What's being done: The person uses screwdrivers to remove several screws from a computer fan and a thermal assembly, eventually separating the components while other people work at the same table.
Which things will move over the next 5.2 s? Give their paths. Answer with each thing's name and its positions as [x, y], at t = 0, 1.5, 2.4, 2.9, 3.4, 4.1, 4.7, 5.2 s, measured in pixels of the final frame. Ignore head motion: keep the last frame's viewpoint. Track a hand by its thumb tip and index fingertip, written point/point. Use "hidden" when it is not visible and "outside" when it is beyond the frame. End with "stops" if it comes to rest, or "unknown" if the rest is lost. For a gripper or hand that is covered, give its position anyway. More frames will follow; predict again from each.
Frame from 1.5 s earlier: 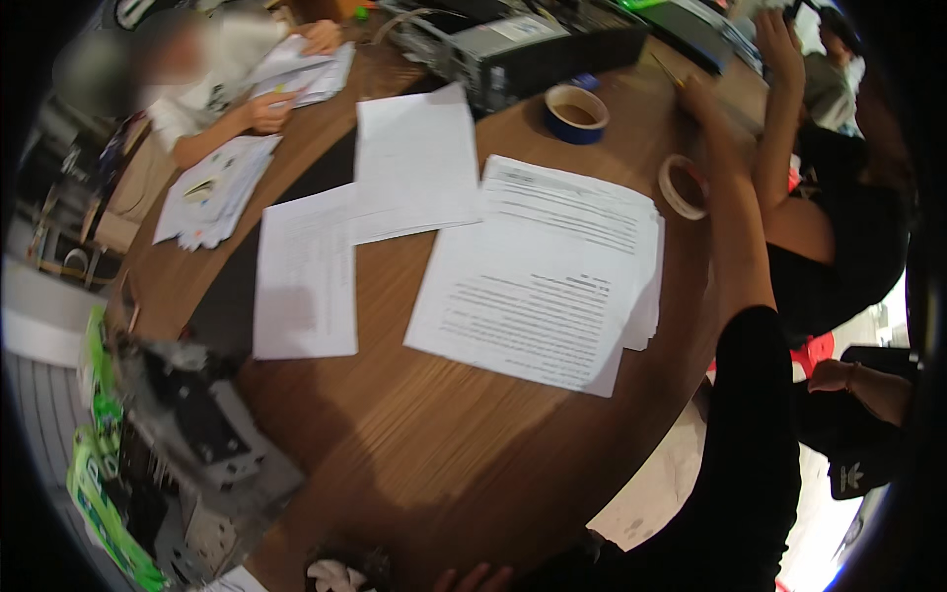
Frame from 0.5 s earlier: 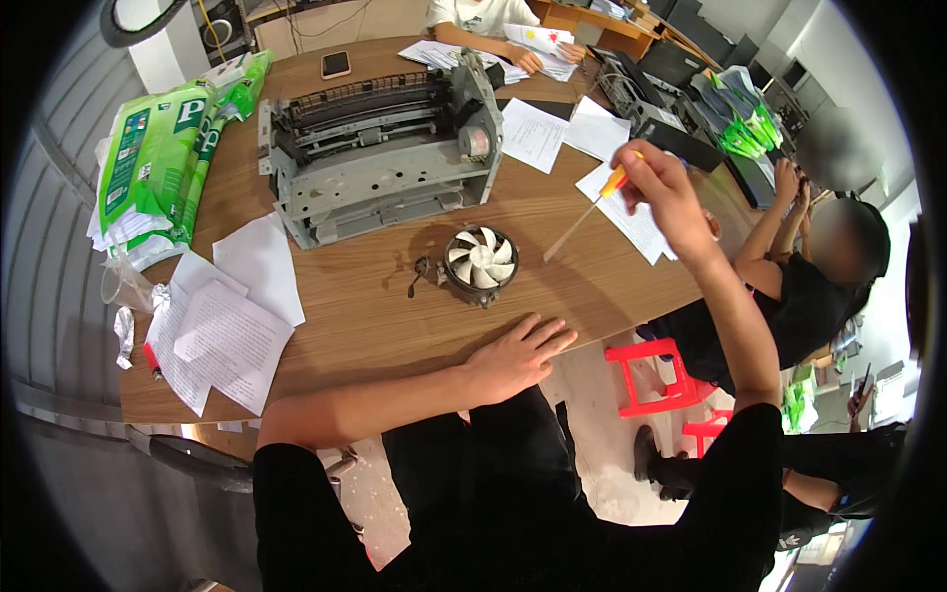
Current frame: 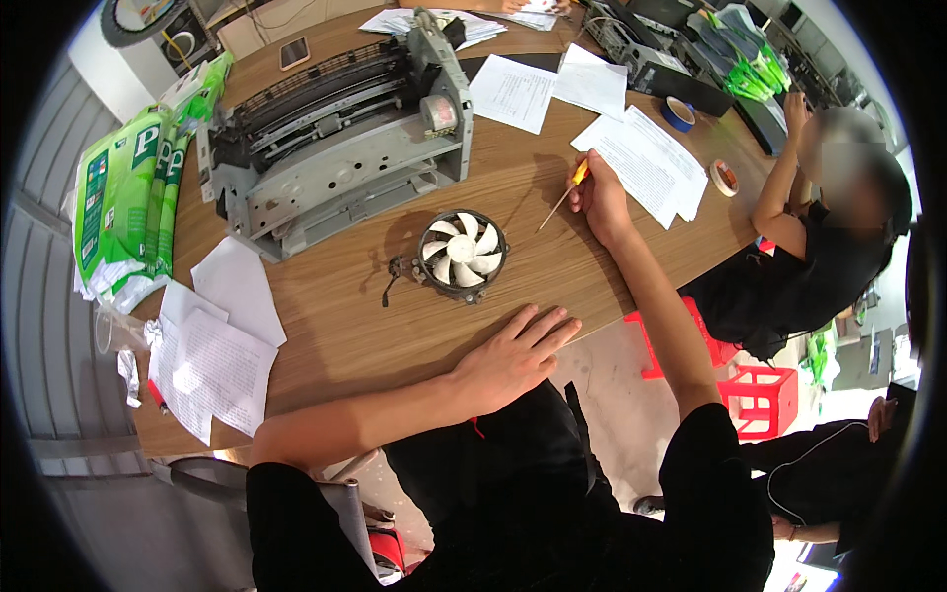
yellow and red screwdriver: [577, 176] [569, 138] [551, 109] [525, 131] [517, 137] [523, 132] [517, 137] [517, 146]
left hand: [537, 372]/[542, 356] [535, 373]/[546, 358] [538, 391]/[560, 369] [493, 293]/[480, 212] [484, 285]/[477, 216] [480, 285]/[476, 221] [481, 284]/[477, 223] [483, 288]/[474, 229]
right hand: [593, 149]/[575, 161] [585, 110]/[555, 111] [555, 95]/[520, 69] [519, 145]/[509, 120] [501, 143]/[500, 121] [497, 154]/[502, 132] [496, 159]/[503, 130] [491, 177]/[496, 146]

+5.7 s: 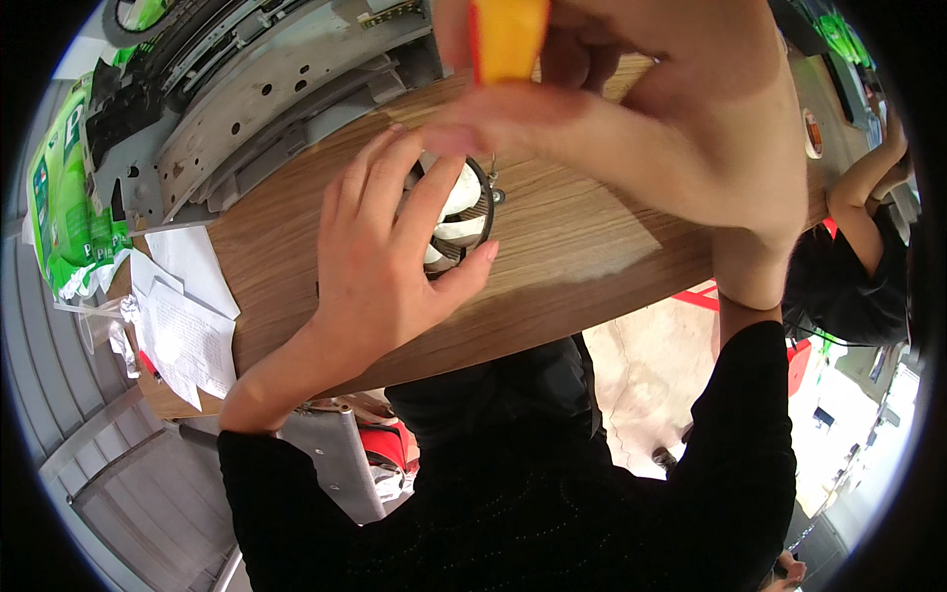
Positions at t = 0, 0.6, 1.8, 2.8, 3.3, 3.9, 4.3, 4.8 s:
yellow and red screwdriver: [506, 44] [418, 45] [497, 42] [433, 60] outside outside [483, 15] [486, 9]
left hand: [469, 247]/[456, 164] [459, 248]/[448, 168] [454, 175]/[460, 163] [427, 170]/[433, 159] [475, 186]/[473, 160] [415, 245]/[452, 124] [418, 253]/[450, 116] [420, 252]/[452, 115]
right hand: [446, 136]/[457, 53] [460, 130]/[465, 51] [538, 160]/[605, 98] [458, 72]/[501, 38] [532, 32]/[576, 6] outside [495, 44]/[488, 23] [490, 42]/[488, 29]

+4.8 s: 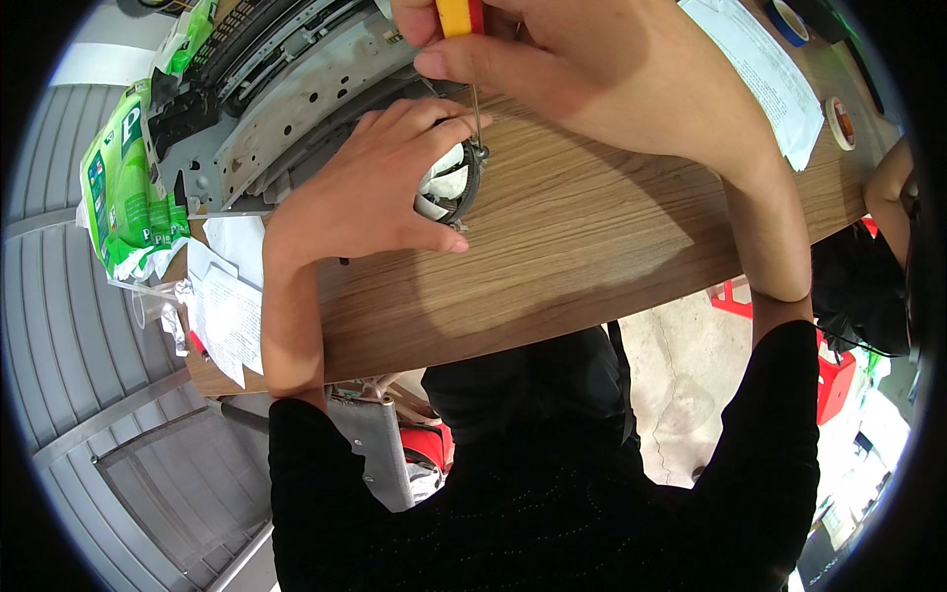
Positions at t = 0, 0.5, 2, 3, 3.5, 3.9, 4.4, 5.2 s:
yellow and red screwdriver: [460, 21] [440, 43] [451, 19] [455, 10] [439, 52] [409, 30] [397, 44] [375, 68]
right hand: [467, 46]/[465, 36] [428, 91]/[440, 37] [426, 61]/[444, 12] [432, 36]/[458, 1] [424, 86]/[431, 31] [410, 61]/[413, 38] [406, 81]/[407, 67] [373, 102]/[336, 64]

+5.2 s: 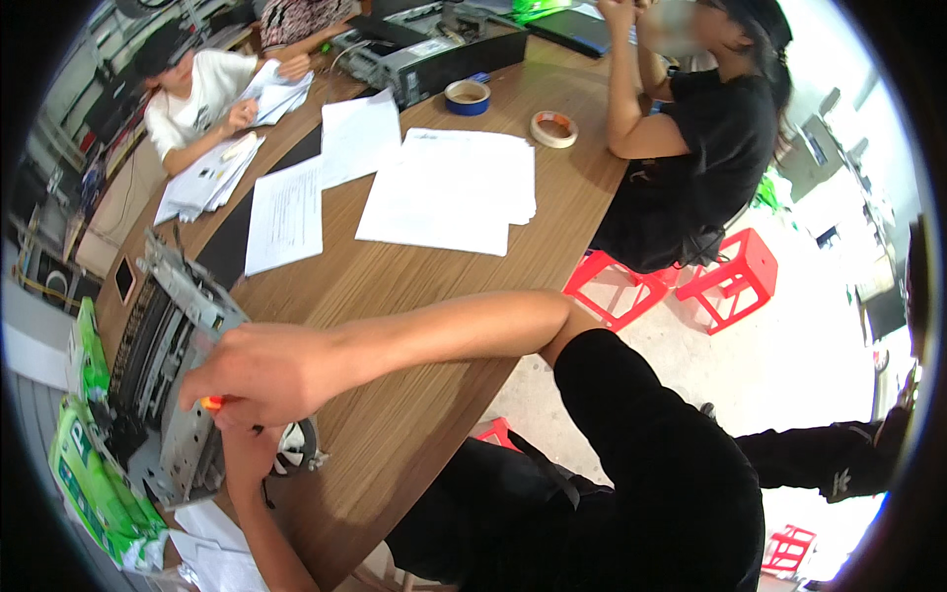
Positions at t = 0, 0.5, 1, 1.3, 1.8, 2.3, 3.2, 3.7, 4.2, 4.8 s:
yellow and red screwdriver: [213, 403] [335, 488] [607, 559] [587, 574] [269, 132] [375, 113] [360, 137] [358, 134] [360, 130] [338, 146]
left hand: [282, 414]/[272, 398] [294, 395]/[295, 389] [302, 392]/[304, 387] stops
right hand: [222, 421]/[196, 407] [396, 557]/[394, 569] outside outside [322, 67]/[311, 93] [401, 100]/[393, 106] [372, 134]/[372, 127] [373, 133]/[371, 124] [375, 134]/[375, 118] [364, 146]/[358, 141]

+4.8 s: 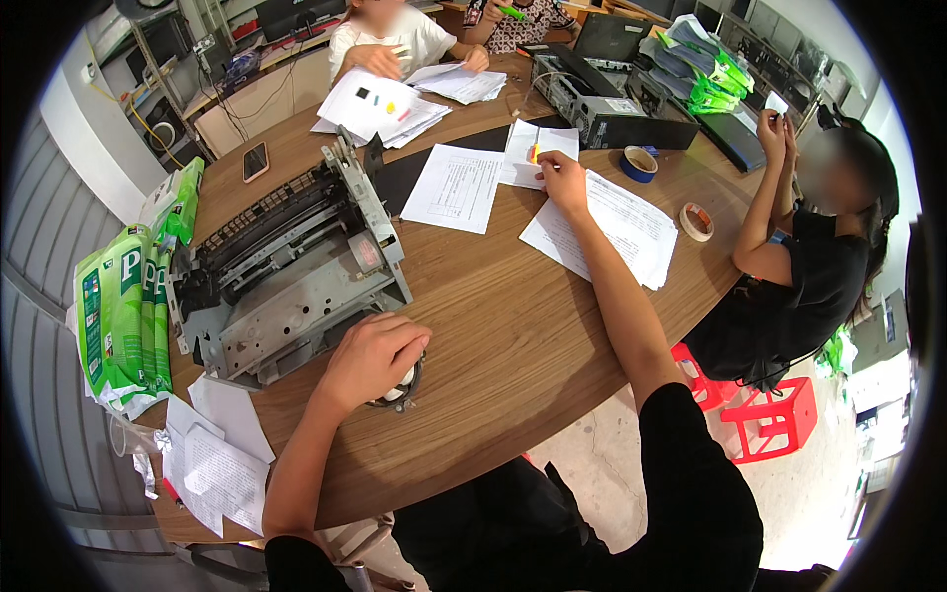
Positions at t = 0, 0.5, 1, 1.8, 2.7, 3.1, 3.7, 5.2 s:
green-handled screwdriver: [512, 13] [512, 13] [496, 81] [352, 359] [400, 266] [398, 283] [388, 291] [352, 323]
metal screwdriver shaft: hidden [515, 91] [502, 110] [409, 261] [414, 325] [415, 335] [411, 339] [301, 318]
left hand: [422, 340]/[424, 334] [424, 338]/[424, 334] [427, 341]/[424, 343] [434, 342]/[394, 284] [396, 401]/[402, 310] [397, 406]/[399, 332] [397, 406]/[404, 328] [268, 323]/[275, 309]
right hand: [543, 163]/[539, 157] [543, 149]/[536, 144] [506, 95]/[505, 94] [456, 166]/[423, 193] [399, 271]/[381, 220] [412, 292]/[397, 251] [399, 306]/[387, 268] [391, 282]/[384, 269]

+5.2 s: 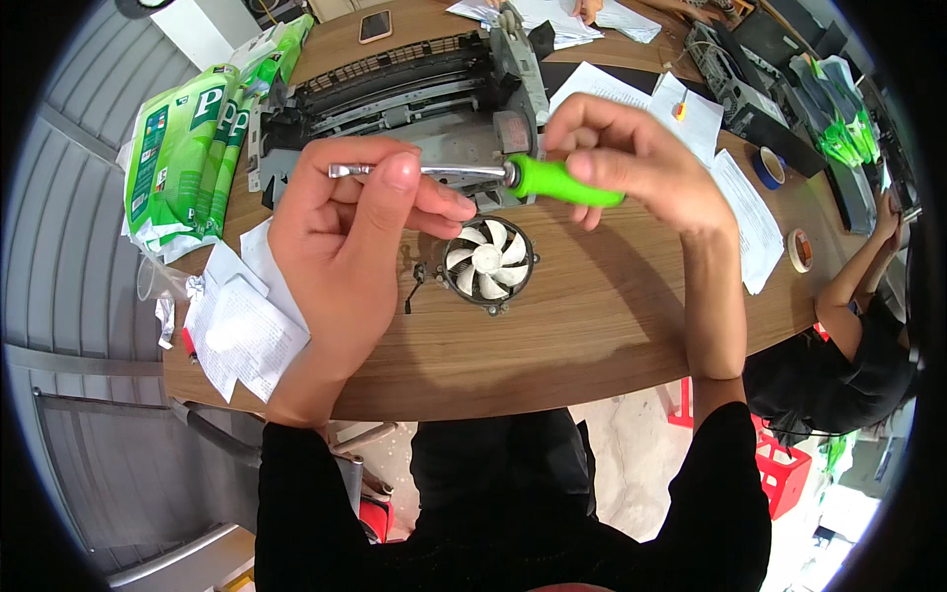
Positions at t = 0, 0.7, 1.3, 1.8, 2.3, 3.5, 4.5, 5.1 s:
green-handled screwdriver: [559, 181] [551, 226] [546, 223] [506, 184] [467, 150] [516, 209] [556, 261] [511, 261]
metal screwdriver shaft: [432, 170] [487, 244] [483, 236] [380, 304] [342, 135] [420, 166] [662, 95] [685, 135]
left hand: [403, 157]/[410, 147] [474, 290]/[472, 234] [483, 252]/[495, 210] [391, 323]/[442, 308] [284, 131]/[316, 115] [380, 145]/[420, 118] [566, 286]/[541, 249] [540, 285]/[527, 256]
right hand: [562, 163]/[543, 150] [514, 241]/[540, 220] [517, 235]/[539, 222] [461, 312]/[481, 281] [516, 239]/[490, 104] [489, 240]/[491, 219] [674, 100]/[635, 130] [708, 88]/[646, 67]

